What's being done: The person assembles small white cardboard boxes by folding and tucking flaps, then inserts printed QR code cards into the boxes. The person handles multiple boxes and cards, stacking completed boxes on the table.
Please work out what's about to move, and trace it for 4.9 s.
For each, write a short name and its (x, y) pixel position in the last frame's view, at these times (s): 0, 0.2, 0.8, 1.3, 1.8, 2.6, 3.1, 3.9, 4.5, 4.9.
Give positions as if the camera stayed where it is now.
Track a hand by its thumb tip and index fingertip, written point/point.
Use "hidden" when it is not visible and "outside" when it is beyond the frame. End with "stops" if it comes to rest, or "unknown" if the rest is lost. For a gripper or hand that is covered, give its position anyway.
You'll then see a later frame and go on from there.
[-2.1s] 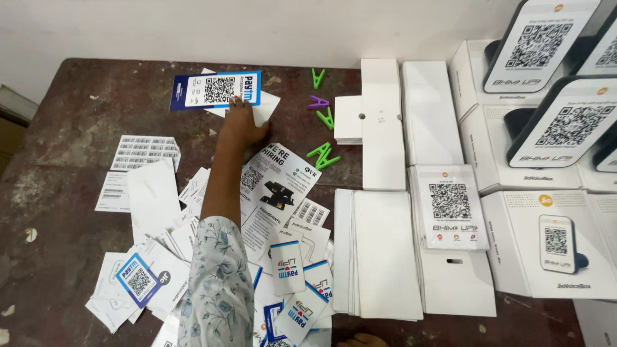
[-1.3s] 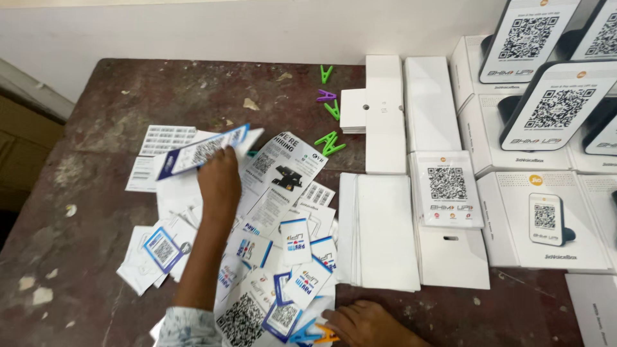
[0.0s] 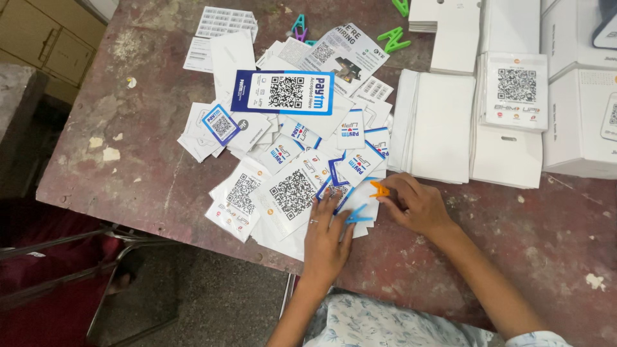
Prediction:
orange clothespin: (380, 190) (374, 194) (380, 204) (379, 205) (379, 205) (379, 201) hidden hidden hidden hidden
blue clothespin: (359, 216) (377, 228) (386, 217) (385, 218) (385, 218) (385, 218) (385, 218) hidden hidden hidden
long white envelope: hidden hidden hidden hidden hidden (347, 120) (340, 157) (375, 193) (372, 197) (372, 197)
bunch of BHIM UPI QR cards: (293, 195) (293, 195) (293, 195) (304, 195) (309, 211) (305, 179) (302, 154) (318, 161) (301, 120) (297, 143)
left hand: (353, 225)/(349, 210) (365, 234)/(369, 219) (323, 194)/(280, 160) (331, 205)/(296, 178) (336, 218)/(292, 173) (301, 175)/(306, 169) (351, 222)/(347, 212) (322, 183)/(317, 143) (299, 128)/(283, 119) (285, 164)/(289, 151)
right hand: (379, 200)/(384, 183) (382, 203)/(381, 189) (373, 213)/(378, 190) (373, 208)/(376, 189) (373, 207)/(377, 189) (389, 180)/(413, 152) (433, 204)/(431, 196) (442, 227)/(433, 219) (439, 221)/(433, 210) (433, 218)/(430, 203)

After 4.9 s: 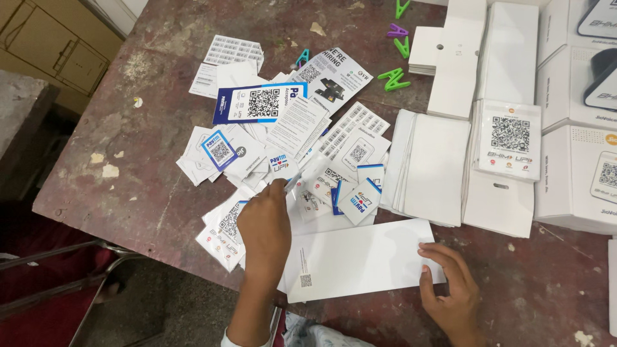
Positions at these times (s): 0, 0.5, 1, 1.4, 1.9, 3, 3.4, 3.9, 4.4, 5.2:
bunch of BHIM UPI QR cards: (294, 181) (393, 253) (442, 254) (445, 256) (445, 248) (437, 245) (442, 247) (388, 262) (359, 236) (346, 235)
white BHIM UPI QR card: (323, 190) (323, 190) (327, 169) (331, 152) (310, 181) (360, 213) (372, 237) (335, 210) (332, 208) hidden
left hand: (281, 198)/(285, 186) (367, 272)/(355, 227) (316, 206)/(331, 174) (295, 168)/(307, 150) (284, 209)/(289, 186) (360, 234)/(348, 200) (371, 264)/(370, 224) (320, 216)/(299, 185) (327, 211)/(303, 183) (318, 209)/(304, 184)
right hand: (425, 265)/(423, 250) (421, 266)/(417, 250) (450, 264)/(452, 255) (454, 265)/(455, 256) (459, 266)/(463, 257) (449, 268)/(487, 242) (473, 271)/(489, 253) (378, 243)/(372, 220) (373, 270)/(379, 225) (355, 269)/(361, 216)

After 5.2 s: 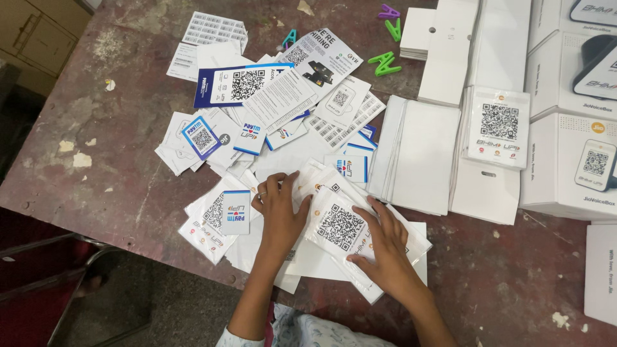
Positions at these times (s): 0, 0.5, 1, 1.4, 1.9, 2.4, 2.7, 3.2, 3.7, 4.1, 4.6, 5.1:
bunch of BHIM UPI QR cards: (340, 227) (338, 229) (328, 228) (335, 222) (343, 215) (344, 205) (341, 218) (369, 233) (375, 232) (373, 234) (461, 177) (511, 127)
left hand: (310, 200)/(296, 174) (310, 197)/(294, 176) (292, 207)/(291, 197) (285, 206)/(287, 197) (317, 230)/(286, 184) (336, 236)/(281, 190) (328, 234)/(287, 192) (331, 241)/(330, 223) (333, 238)/(337, 223) (338, 227)/(345, 216) (336, 236)/(347, 224) (336, 241)/(347, 231)
right hand: (347, 261)/(355, 208) (346, 262)/(350, 212) (347, 241)/(377, 197) (369, 229)/(384, 208) (381, 230)/(397, 203) (366, 225)/(400, 189) (367, 226)/(401, 186) (392, 242)/(409, 219) (402, 239)/(404, 230) (403, 274)/(415, 243) (460, 214)/(469, 200) (475, 147)/(483, 143)

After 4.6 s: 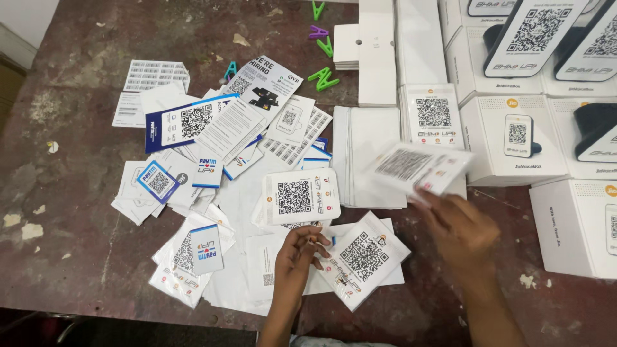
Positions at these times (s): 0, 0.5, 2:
bunch of BHIM UPI QR cards: (409, 167) (445, 114) (428, 115)
right hand: (416, 201)/(420, 186) (419, 137)/(426, 132) (406, 92)/(418, 82)

